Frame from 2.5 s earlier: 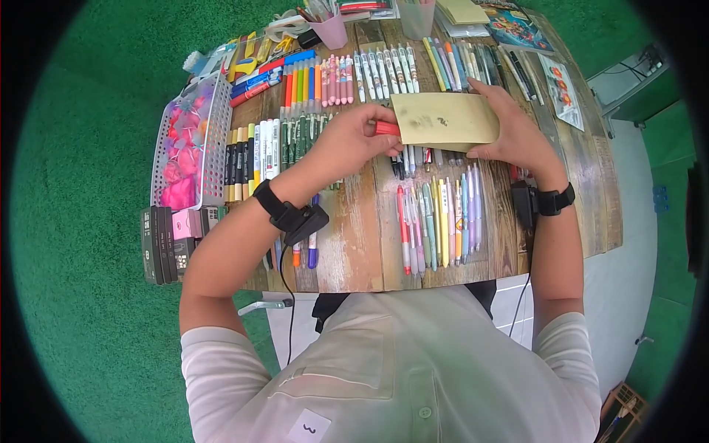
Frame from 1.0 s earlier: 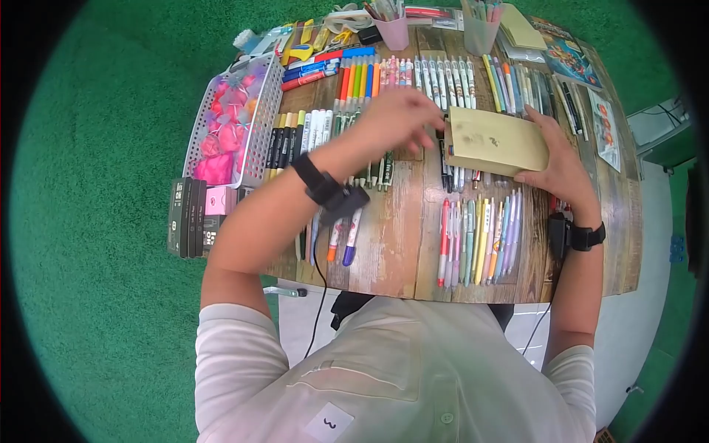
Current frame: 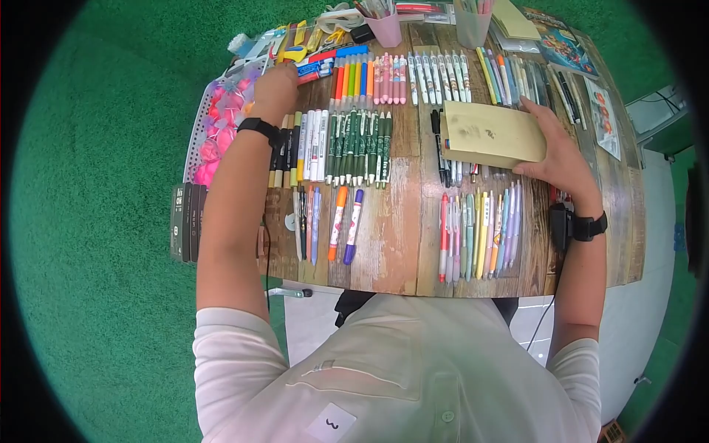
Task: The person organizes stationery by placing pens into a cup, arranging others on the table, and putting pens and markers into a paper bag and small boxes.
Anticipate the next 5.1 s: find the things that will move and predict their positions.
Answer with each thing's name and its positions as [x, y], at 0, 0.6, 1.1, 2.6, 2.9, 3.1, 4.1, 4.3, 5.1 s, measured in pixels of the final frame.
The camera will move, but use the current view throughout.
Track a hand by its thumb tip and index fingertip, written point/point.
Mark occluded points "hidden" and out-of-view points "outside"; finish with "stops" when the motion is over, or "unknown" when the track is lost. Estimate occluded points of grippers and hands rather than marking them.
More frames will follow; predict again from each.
red marker: [309, 78] [419, 119] hidden hidden hidden hidden hidden hidden hidden
blue marker: [314, 71] [314, 71] [314, 71] [404, 100] [422, 112] [418, 119] hidden hidden hidden
blue marker: [308, 66] [308, 66] [308, 66] [308, 66] [308, 66] [308, 66] [308, 66] [321, 64] [441, 120]
left hand: [290, 82]/[290, 77] [384, 121]/[389, 107] [456, 127]/[453, 110] [364, 100]/[371, 91] [386, 112]/[396, 103] [379, 119]/[391, 107] [292, 70]/[294, 65] [293, 70]/[295, 65] [392, 117]/[397, 104]

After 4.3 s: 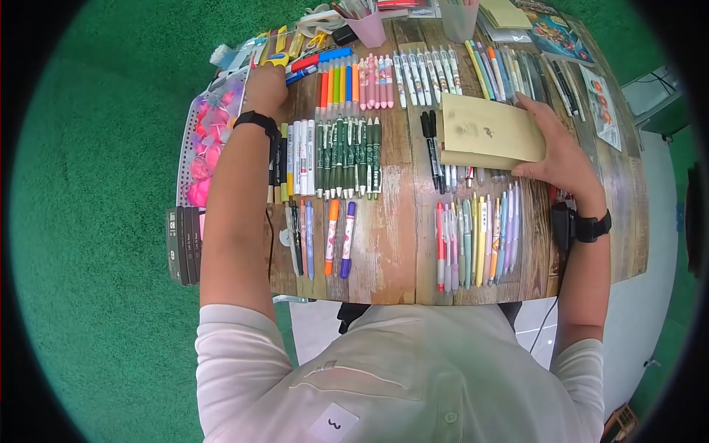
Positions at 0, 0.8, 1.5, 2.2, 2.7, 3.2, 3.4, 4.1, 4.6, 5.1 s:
blue marker: [300, 74] [434, 147] [450, 168] [458, 134] [460, 138] [452, 147] hidden hidden hidden hidden
left hand: [276, 80]/[278, 74] [379, 126]/[383, 112] [410, 156]/[416, 139] [422, 119]/[423, 110] [368, 65]/[382, 66] [426, 141]/[437, 122] [455, 141]/[457, 123] [463, 115]/[472, 103] [459, 137]/[462, 120] [447, 135]/[450, 124]
right hand: [518, 173]/[521, 96] [518, 173]/[523, 97] [519, 172]/[523, 97] [518, 172]/[523, 98] [517, 171]/[524, 97] [517, 170]/[523, 97] [517, 171]/[523, 98] [518, 169]/[525, 97] [553, 100]/[530, 89] [556, 93]/[528, 90]

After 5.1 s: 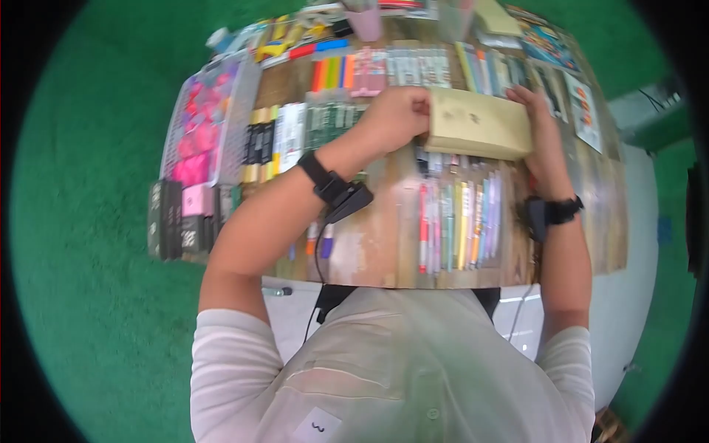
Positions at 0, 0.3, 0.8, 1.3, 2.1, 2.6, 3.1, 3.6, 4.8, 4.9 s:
white marker: [301, 131] [301, 131] [301, 131] [297, 140] [388, 107] [435, 97] hidden hidden hidden hidden
white marker: [295, 133] [295, 133] [295, 133] [295, 133] [295, 133] [295, 133] [295, 133] [289, 142] [392, 101] [392, 95]
left hand: [434, 121]/[438, 112] [298, 87]/[295, 85] [299, 119]/[288, 119] [305, 107]/[290, 112] [340, 86]/[336, 88] [438, 100]/[439, 106] [433, 92]/[440, 99] [295, 108]/[280, 111] [359, 88]/[358, 94] [363, 85]/[362, 90]

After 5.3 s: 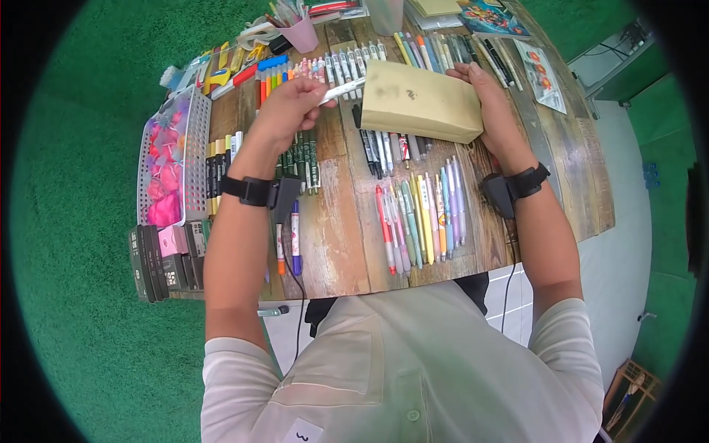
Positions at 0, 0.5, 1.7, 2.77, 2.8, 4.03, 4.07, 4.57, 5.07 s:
brown paper bag: [422, 102] [419, 107] [418, 111] [421, 114] stops
white marker: [239, 144] [239, 144] [239, 144] [298, 138] [305, 140] [355, 131] [354, 131] hidden hidden
white marker with yellow cap: [234, 151] [234, 151] [234, 151] [234, 151] [234, 151] [234, 151] [234, 151] [234, 151] [233, 176]
left hand: [326, 88]/[329, 93] [313, 82]/[316, 84] [327, 104]/[330, 96] [265, 151]/[261, 146] [270, 150]/[267, 145] [356, 131]/[358, 123] [353, 131]/[355, 122] [360, 143]/[359, 138] [231, 144]/[226, 141]

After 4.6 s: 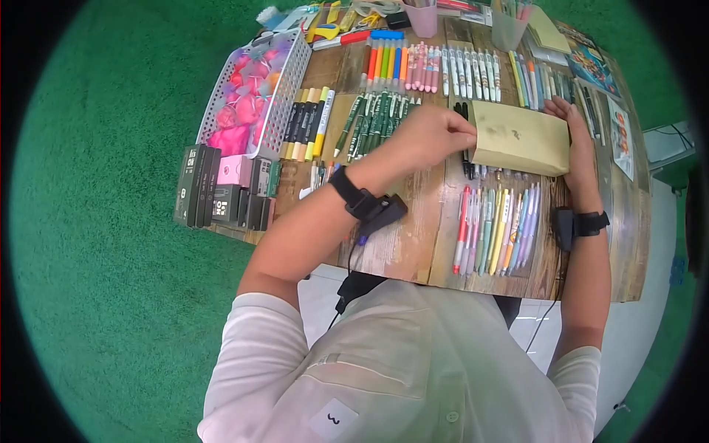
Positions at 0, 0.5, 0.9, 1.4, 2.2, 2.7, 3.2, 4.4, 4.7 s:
white marker with yellow cap: [323, 123] [322, 128] [326, 121] [382, 84] [454, 119] hidden hidden hidden hidden
black marker with lime ends: [316, 122] [316, 122] [316, 122] [316, 122] [316, 122] [316, 122] [316, 122] [308, 115] [300, 79]
left hand: [470, 140]/[468, 135] [330, 96]/[324, 92] [334, 100]/[331, 87] [354, 61]/[352, 54] [437, 110]/[435, 109] [478, 135]/[477, 145] [483, 134]/[487, 140] [319, 82]/[301, 86] [293, 40]/[284, 45]

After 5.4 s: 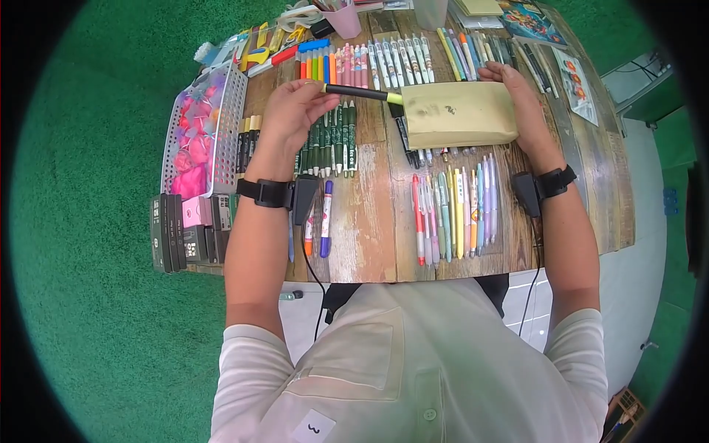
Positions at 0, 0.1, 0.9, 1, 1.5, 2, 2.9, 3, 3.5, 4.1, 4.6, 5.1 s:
black marker with lime ends: [357, 92] [358, 90] [377, 86] [375, 88] [378, 93] hidden hidden hidden hidden hidden hidden hidden
black marker with tan ends: [256, 135] [256, 135] [256, 135] [256, 135] [256, 135] [256, 135] [256, 135] [256, 139] [258, 149] [297, 88] [365, 102] [374, 104]
left hand: [316, 81]/[319, 83] [319, 81]/[322, 84] [341, 83]/[352, 87] [338, 83]/[349, 88] [340, 87]/[348, 90] [409, 88]/[409, 105] [367, 79]/[373, 84] [315, 86]/[311, 90] [266, 123]/[254, 120] [261, 70]/[261, 66] [325, 87]/[325, 88] [330, 94]/[338, 96]

